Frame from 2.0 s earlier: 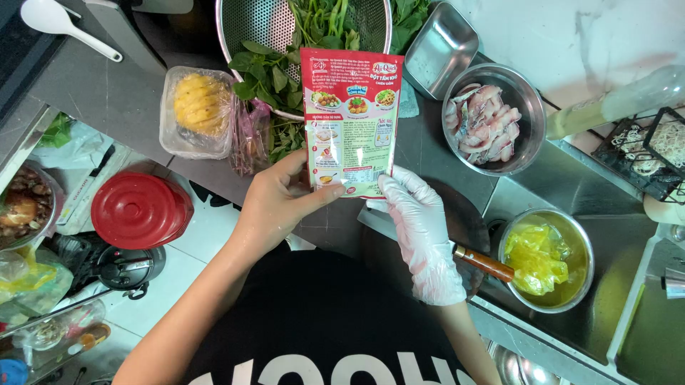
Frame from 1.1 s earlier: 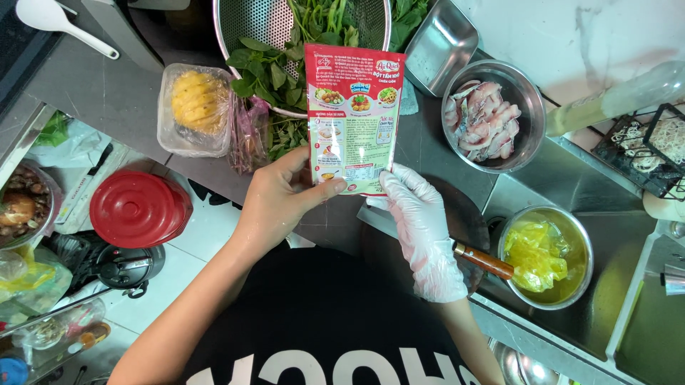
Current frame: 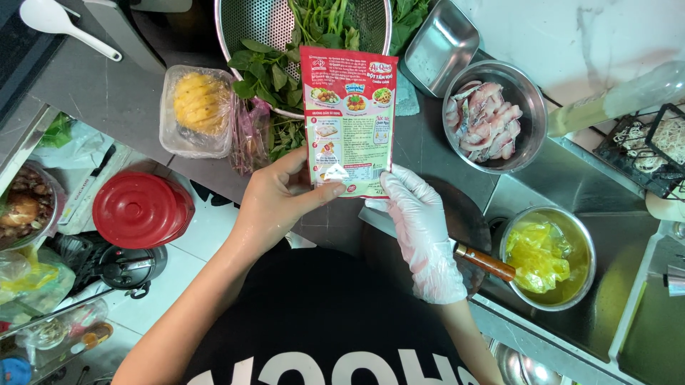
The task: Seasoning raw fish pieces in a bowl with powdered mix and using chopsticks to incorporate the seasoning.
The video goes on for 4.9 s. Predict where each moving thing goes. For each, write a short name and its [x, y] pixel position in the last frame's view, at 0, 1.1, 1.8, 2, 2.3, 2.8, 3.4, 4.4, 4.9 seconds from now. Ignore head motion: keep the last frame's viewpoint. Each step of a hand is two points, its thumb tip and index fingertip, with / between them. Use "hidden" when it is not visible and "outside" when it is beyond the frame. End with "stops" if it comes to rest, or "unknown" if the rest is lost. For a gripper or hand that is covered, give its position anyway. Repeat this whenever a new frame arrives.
red seasoning packet: [349, 122] [354, 118] [337, 142] [330, 146] [339, 157] [324, 158] hidden [341, 170] [350, 183]
left hand: [337, 189]/[333, 153] [333, 185]/[327, 140] [290, 133]/[298, 118] [310, 142]/[318, 136] [305, 145]/[312, 137] [302, 141]/[304, 129] [332, 177]/[328, 170] [353, 181]/[349, 177] [351, 172]/[348, 175]
right hand: [390, 179]/[386, 167] [389, 181]/[383, 166] [379, 193]/[370, 180] [383, 186]/[395, 153] [376, 127]/[391, 71] [375, 138]/[378, 104] [337, 173]/[346, 175] [356, 165]/[354, 163] [380, 184]/[375, 177]

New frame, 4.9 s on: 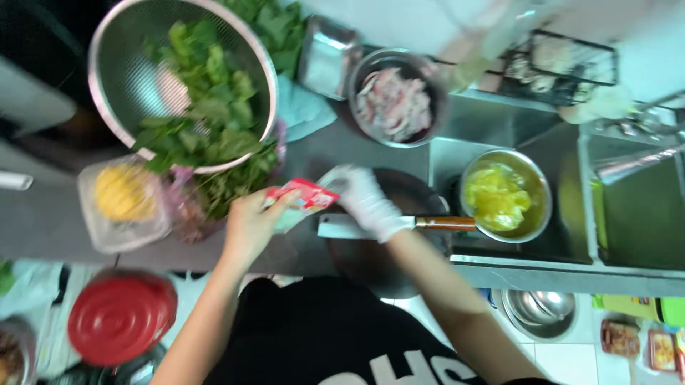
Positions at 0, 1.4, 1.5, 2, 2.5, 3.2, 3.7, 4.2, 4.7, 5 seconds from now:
red seasoning packet: [301, 203] [421, 98] [417, 103] [403, 102] [397, 111] [417, 88] [406, 85] [395, 97] [374, 105] [370, 107]
round steel bowl of fish pieces: [398, 97] [380, 125] [378, 129] stops
left hand: [294, 195]/[295, 198] [351, 159]/[351, 162] [346, 163]/[346, 165] [343, 146]/[320, 120] [369, 107]/[369, 100] [393, 75]/[402, 65] [369, 85]/[378, 68] [354, 97]/[362, 90] [343, 103]/[350, 96] [340, 102]/[347, 96]
right hand: [329, 192]/[322, 188] [436, 107]/[449, 89] [429, 112]/[439, 96] [417, 103]/[433, 95] [409, 126]/[414, 102] [428, 97]/[433, 83] [420, 92]/[429, 77] [406, 101]/[412, 69] [381, 121]/[399, 105] [377, 117]/[376, 98]

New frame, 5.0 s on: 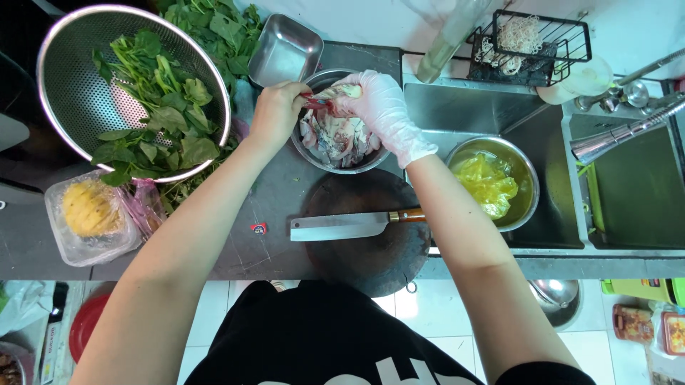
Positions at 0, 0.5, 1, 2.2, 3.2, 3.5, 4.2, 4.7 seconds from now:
red seasoning packet: [332, 99] [339, 87] [376, 86] [340, 76] [339, 100] [351, 113] [373, 120] [388, 107]
left hand: [301, 98]/[308, 91] [307, 88]/[307, 81] [346, 102]/[354, 95] [304, 85]/[302, 88] [307, 109]/[305, 109] [322, 122]/[323, 124] [337, 129]/[339, 128] [346, 105]/[350, 99]
right hand: [339, 109]/[336, 90] [334, 97]/[365, 76] [365, 94]/[396, 84] [353, 90]/[356, 84] [349, 114]/[348, 109] [360, 127]/[360, 122] [390, 129]/[393, 117] [406, 117]/[409, 110]

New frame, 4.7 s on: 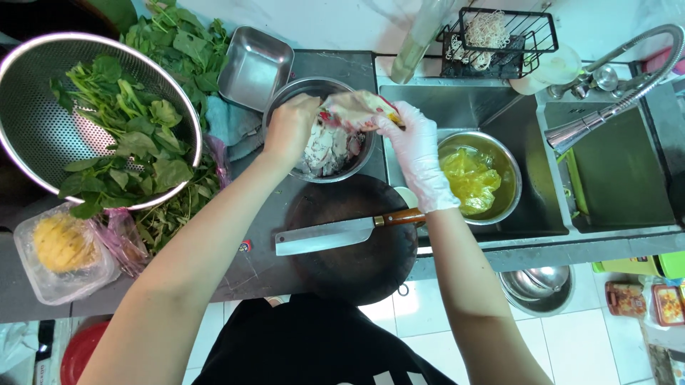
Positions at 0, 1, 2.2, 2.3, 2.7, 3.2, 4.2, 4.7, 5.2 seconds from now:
red seasoning packet: [359, 111] [337, 87] [311, 118] [316, 119] [341, 133] [366, 116] [372, 104] [364, 86] [353, 89]
left hand: [317, 111]/[321, 106] [292, 85]/[294, 84] [272, 124]/[282, 118] [279, 125]/[282, 124] [298, 139]/[303, 135] [332, 134]/[338, 127] [327, 103]/[333, 97] [330, 92]/[329, 90] [310, 89]/[313, 82]
right hand: [377, 120]/[380, 113] [356, 93]/[356, 87] [318, 135]/[317, 121] [324, 138]/[324, 129] [362, 137]/[363, 138] [381, 128]/[385, 131] [391, 116]/[392, 106] [371, 103]/[377, 101] [367, 103]/[367, 95]

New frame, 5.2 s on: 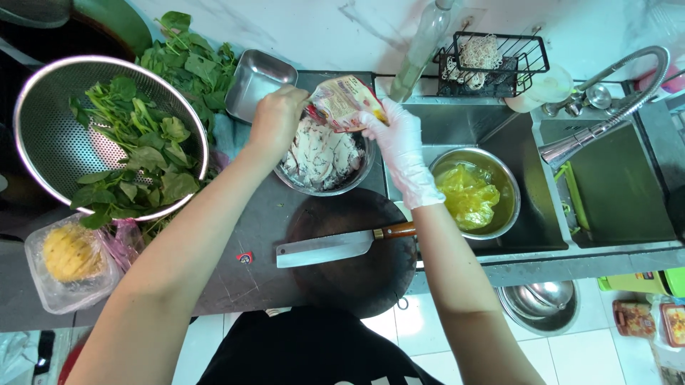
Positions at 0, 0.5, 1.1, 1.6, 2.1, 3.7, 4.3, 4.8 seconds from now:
red seasoning packet: [346, 104] [367, 123] [309, 145] [247, 203] [272, 370] hidden [234, 263] [234, 263]
pair of dark chopsticks: hidden hidden hidden hidden hidden hidden [365, 321] [382, 256]
left hand: [304, 104]/[308, 97] [292, 113]/[287, 87] [283, 215]/[265, 198] [234, 239]/[230, 239] [285, 383]/[280, 383] [168, 52]/[167, 53] [319, 248]/[332, 254] [289, 227]/[281, 226]
right hand: [359, 117]/[359, 109] [375, 149]/[375, 141] [299, 197]/[297, 178] [262, 220]/[249, 228] [332, 220]/[324, 248] unknown

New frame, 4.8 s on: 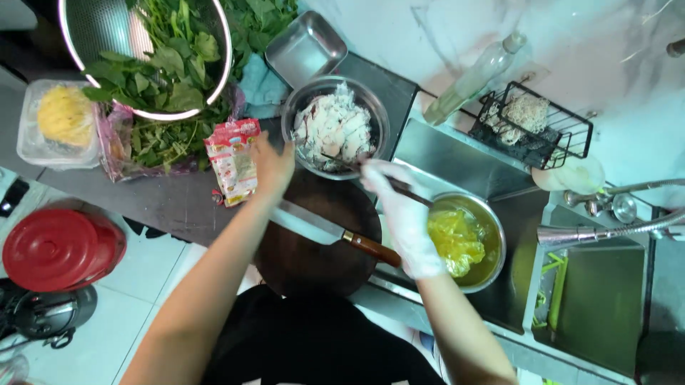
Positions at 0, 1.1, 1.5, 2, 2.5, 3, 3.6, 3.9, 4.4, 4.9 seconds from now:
pair of dark chopsticks: [380, 179] [355, 149] [415, 125] [382, 129] [359, 104] [417, 118] [389, 98] [345, 128] [382, 78] [409, 92]
round steel bowl of fish pieces: [336, 127] [346, 99] [347, 96] [350, 95] [348, 99] [342, 96] [342, 91] [341, 86] [335, 87] [333, 87]
left hand: [299, 135]/[292, 134] [296, 130]/[293, 121] [296, 129]/[294, 121] [295, 131]/[291, 120] [297, 127]/[294, 120] [297, 125]/[294, 123] [292, 127]/[288, 117] stops
right hand: [368, 171]/[365, 165] [348, 133]/[346, 129] [410, 120]/[407, 119] [376, 118]/[370, 117] [358, 97]/[354, 94] [406, 110]/[403, 107] [374, 96]/[372, 94] [344, 125]/[335, 112] [365, 76]/[362, 71] [397, 84]/[396, 86]

